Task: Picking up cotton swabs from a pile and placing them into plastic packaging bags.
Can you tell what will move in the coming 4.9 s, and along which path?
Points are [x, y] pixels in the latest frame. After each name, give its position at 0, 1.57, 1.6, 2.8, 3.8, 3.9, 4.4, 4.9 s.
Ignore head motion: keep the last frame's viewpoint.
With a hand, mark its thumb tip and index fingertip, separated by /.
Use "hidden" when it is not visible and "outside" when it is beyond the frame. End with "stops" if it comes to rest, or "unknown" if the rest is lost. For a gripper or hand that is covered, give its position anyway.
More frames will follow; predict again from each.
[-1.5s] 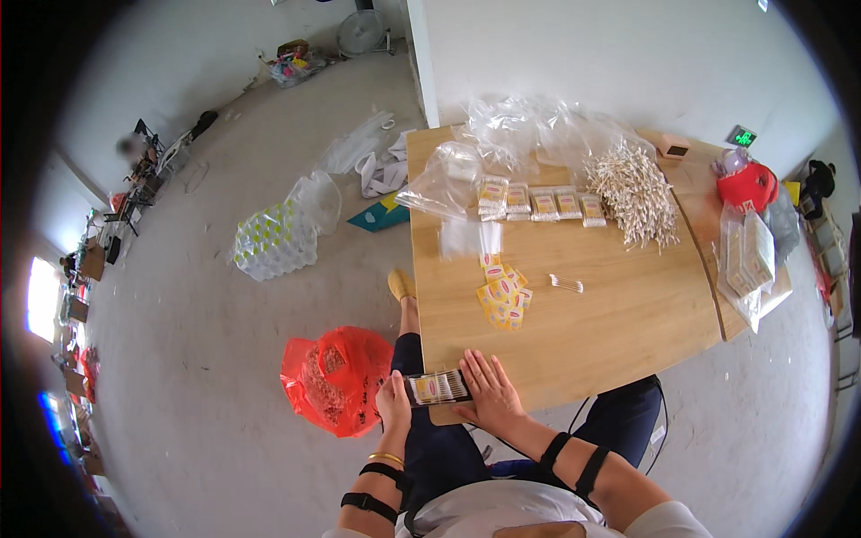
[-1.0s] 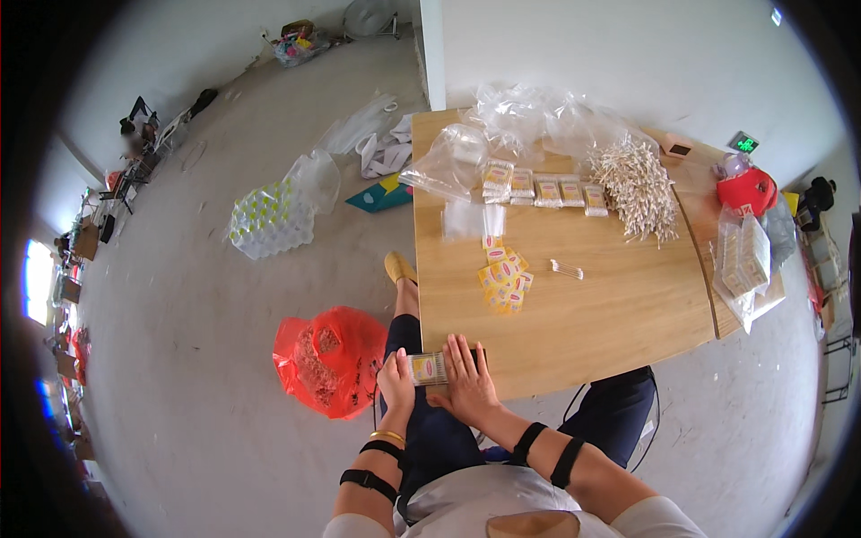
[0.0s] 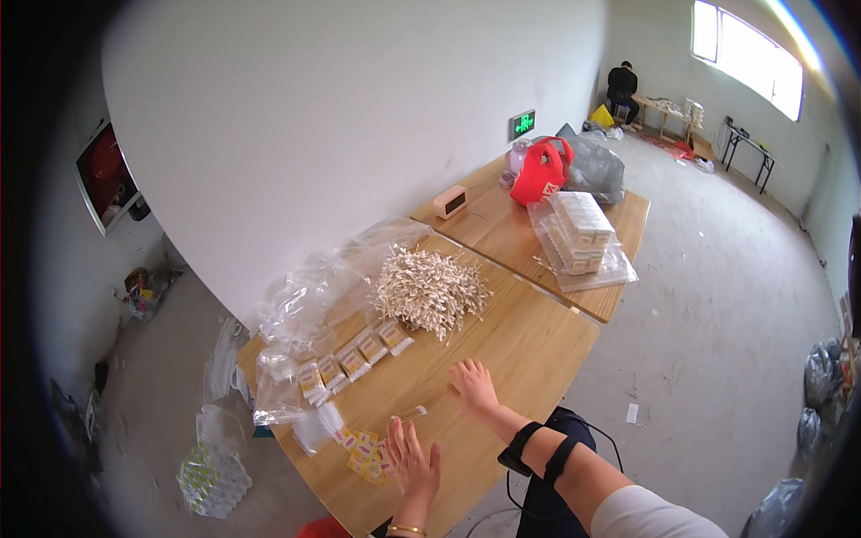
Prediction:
bunch of cotton swabs: hidden [449, 391] [448, 392] [445, 424] [455, 445] stops
left hand: [438, 445]/[410, 424] [437, 416]/[421, 392] [435, 410]/[420, 385] [425, 438]/[420, 433] [469, 461]/[436, 433] unknown
right hand: [449, 390]/[451, 370] [455, 395]/[467, 362] [454, 393]/[468, 360] [471, 420]/[469, 410] [477, 411]/[476, 409] [481, 405]/[481, 402] [469, 413]/[461, 410] [478, 407]/[473, 396]

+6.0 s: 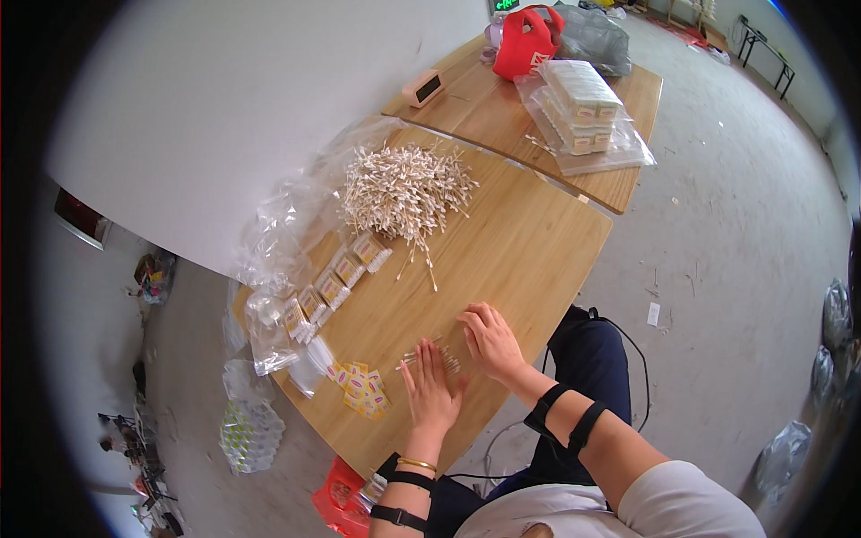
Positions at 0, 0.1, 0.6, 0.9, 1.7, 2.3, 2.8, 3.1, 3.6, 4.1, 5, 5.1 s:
small clear plastic bag with yellow label: [373, 492] [373, 492] [373, 492] [373, 492] [373, 492] [373, 492] [373, 492] [373, 492] [393, 479] [386, 481] [374, 494] [374, 491]
bunch of cotton swabs: [433, 359] [432, 360] [430, 365] [422, 366] [438, 363] [439, 371] [438, 375] [444, 364] [405, 463] [397, 472] hidden hidden
left hand: [465, 376]/[429, 344] [466, 379]/[429, 348] [424, 369]/[387, 349] [424, 376]/[397, 350] [469, 378]/[427, 352] [441, 386]/[399, 366] [455, 384]/[421, 358] [369, 454]/[352, 433] [366, 473]/[383, 480] [361, 471]/[385, 478] [350, 485]/[368, 479] [347, 482]/[348, 476]
right hand: [467, 330]/[463, 317] [467, 331]/[463, 318] [448, 347]/[440, 329] [434, 354]/[422, 334] [484, 347]/[475, 327] [449, 391]/[447, 342] [442, 390]/[436, 347] [445, 387]/[440, 340] [421, 469]/[397, 441] [410, 486]/[383, 456] [395, 475]/[375, 442] [412, 420]/[397, 389]

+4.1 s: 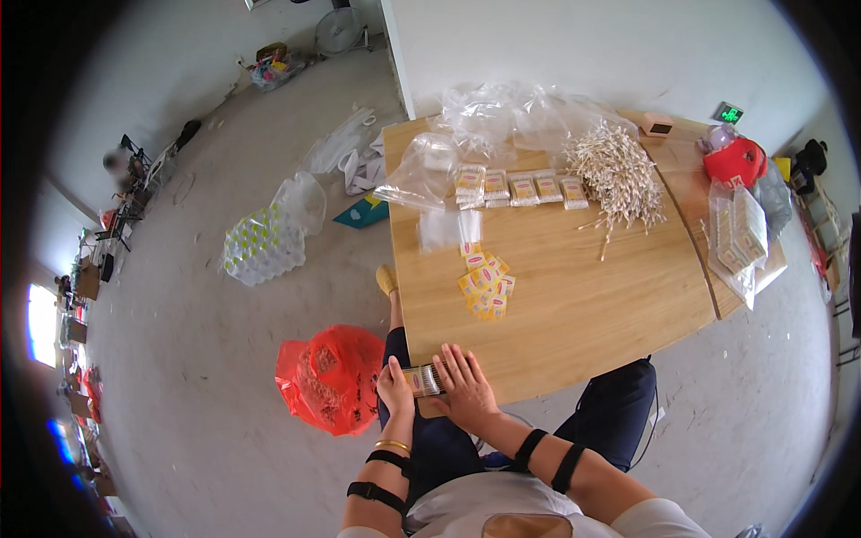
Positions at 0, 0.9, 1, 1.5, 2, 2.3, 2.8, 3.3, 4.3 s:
bunch of cotton swabs: hidden hidden hidden hidden [594, 232] [557, 280] [559, 291] [560, 293] [567, 306]
left hand: [389, 355]/[399, 378] [360, 360]/[372, 367] [362, 355]/[359, 351] [532, 350]/[528, 317] [529, 354]/[525, 320] [533, 351]/[527, 320] [534, 349]/[530, 319] [508, 291]/[515, 282] [552, 304]/[559, 293]
right hand: [432, 400]/[437, 356] [436, 381]/[444, 339] [492, 343]/[503, 309] [579, 246]/[590, 227] [573, 255]/[593, 240] [556, 318]/[566, 293] [566, 324]/[585, 305] [571, 319]/[583, 310] [581, 317]/[585, 314]

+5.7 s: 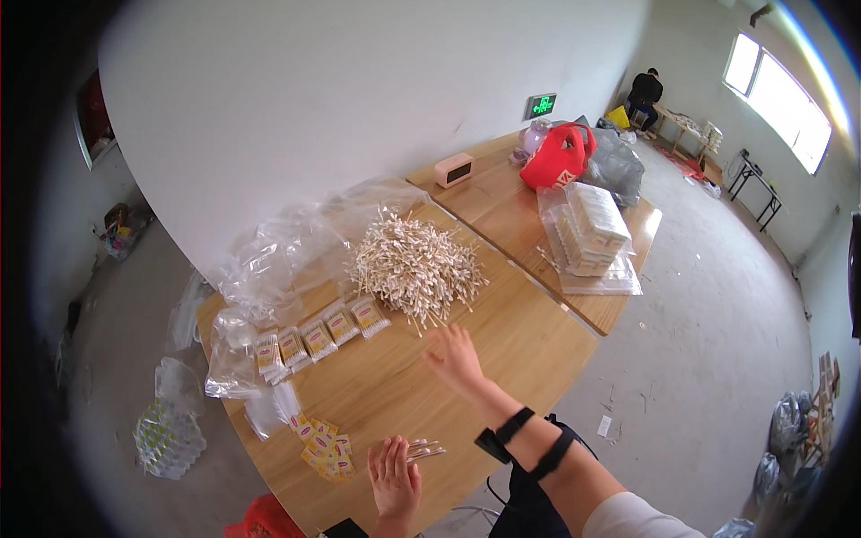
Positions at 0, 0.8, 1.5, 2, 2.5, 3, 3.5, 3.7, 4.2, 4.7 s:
left hand: [415, 469]/[403, 443] [418, 466]/[409, 447] [420, 466]/[413, 448] [417, 465]/[400, 439] [416, 467]/[395, 440] [439, 483]/[403, 448] [436, 477]/[401, 440] unknown
right hand: [423, 355]/[431, 336] [427, 394]/[437, 380] [413, 405]/[413, 403] [422, 426]/[415, 420] [457, 415]/[448, 404] [451, 415]/[446, 405] [448, 416]/[443, 406] [447, 417]/[443, 407] [448, 415]/[443, 405] [436, 429]/[427, 418]

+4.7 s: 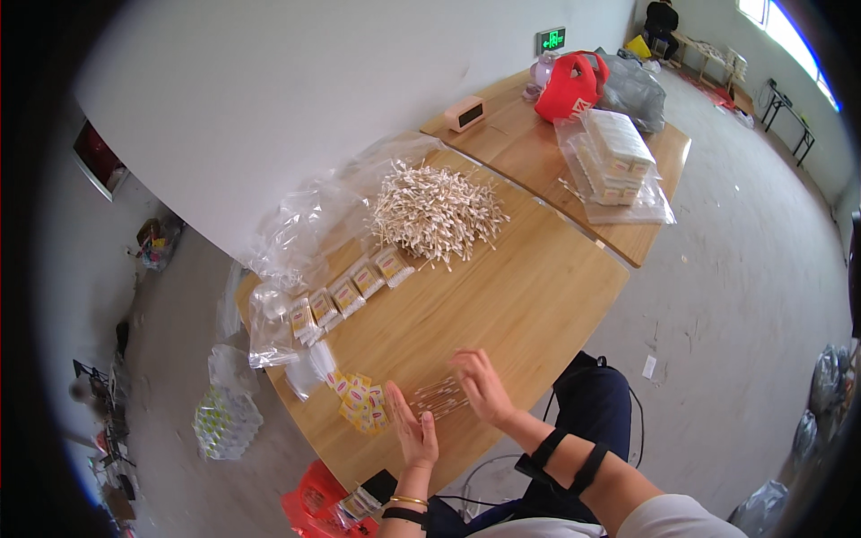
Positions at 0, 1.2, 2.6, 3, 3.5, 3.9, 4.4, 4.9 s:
left hand: [431, 413]/[391, 386] [468, 420]/[431, 390] [458, 417]/[428, 389] [462, 422]/[430, 389] [439, 424]/[400, 398] [452, 417]/[410, 394] [463, 421]/[433, 393] [466, 420]/[436, 392]
right hand: [462, 374]/[453, 362] [476, 371]/[470, 356] [453, 396]/[446, 368] [456, 388]/[450, 358] [452, 424]/[446, 384] stops

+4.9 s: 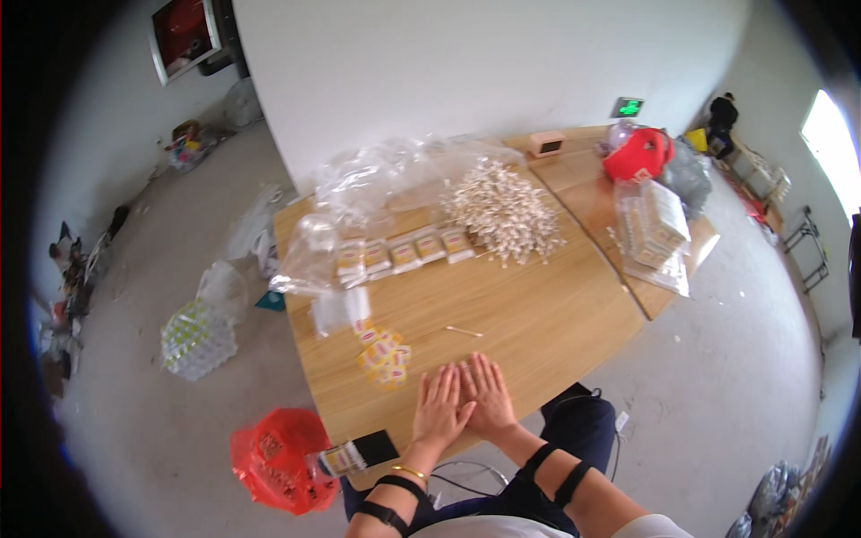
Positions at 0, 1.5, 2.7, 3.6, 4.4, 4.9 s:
bunch of cotton swabs: hidden hidden [380, 444] [361, 452] hidden hidden
left hand: [478, 404]/[457, 370] [466, 402]/[451, 370] [317, 436]/[333, 457] [316, 440]/[332, 457] [321, 451]/[337, 464] [331, 450]/[339, 461]
right hand: [457, 401]/[466, 362] [451, 400]/[458, 363] [389, 462]/[386, 420] [364, 482]/[359, 435] [387, 457]/[375, 434] [377, 459]/[372, 435]

